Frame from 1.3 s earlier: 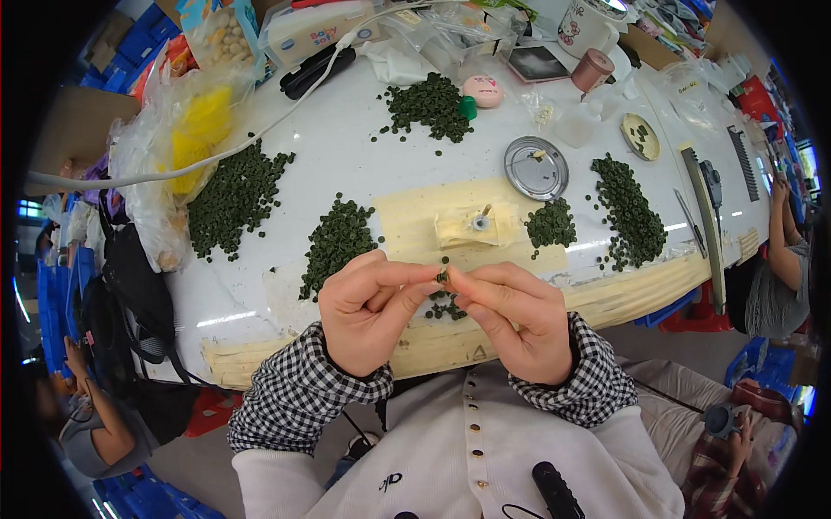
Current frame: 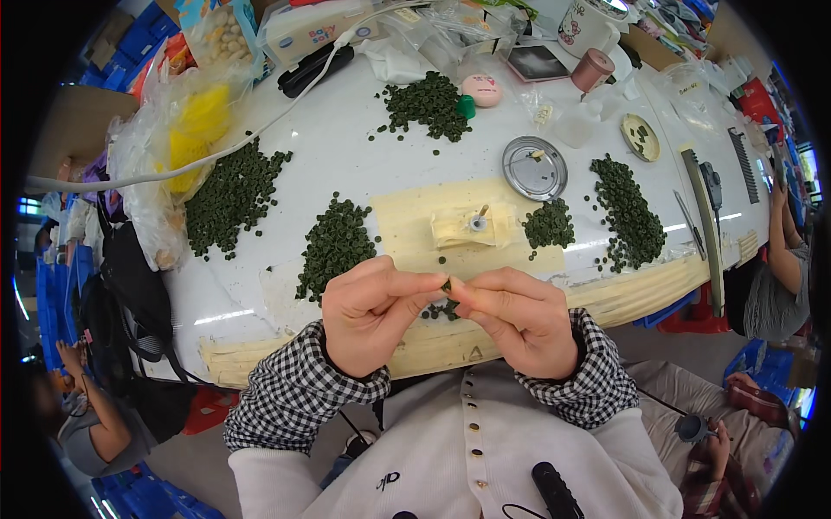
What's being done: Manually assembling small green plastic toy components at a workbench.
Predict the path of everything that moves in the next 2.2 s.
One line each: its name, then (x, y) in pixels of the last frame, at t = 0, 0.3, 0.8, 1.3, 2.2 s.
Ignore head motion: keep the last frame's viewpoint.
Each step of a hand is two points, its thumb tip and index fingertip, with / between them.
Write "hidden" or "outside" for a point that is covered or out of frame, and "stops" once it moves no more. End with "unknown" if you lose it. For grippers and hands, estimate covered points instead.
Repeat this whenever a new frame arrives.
small dark green plastic toy piece: (447, 287) (448, 287) (514, 296) hidden hidden
left hand: (429, 294)/(440, 275) (431, 296)/(440, 276) (431, 306)/(437, 295) (423, 283)/(442, 279) (441, 295)/(456, 285)
right hand: (473, 313)/(454, 282) (474, 314)/(457, 283) (534, 299)/(531, 287) (518, 302)/(523, 295) (504, 297)/(498, 282)

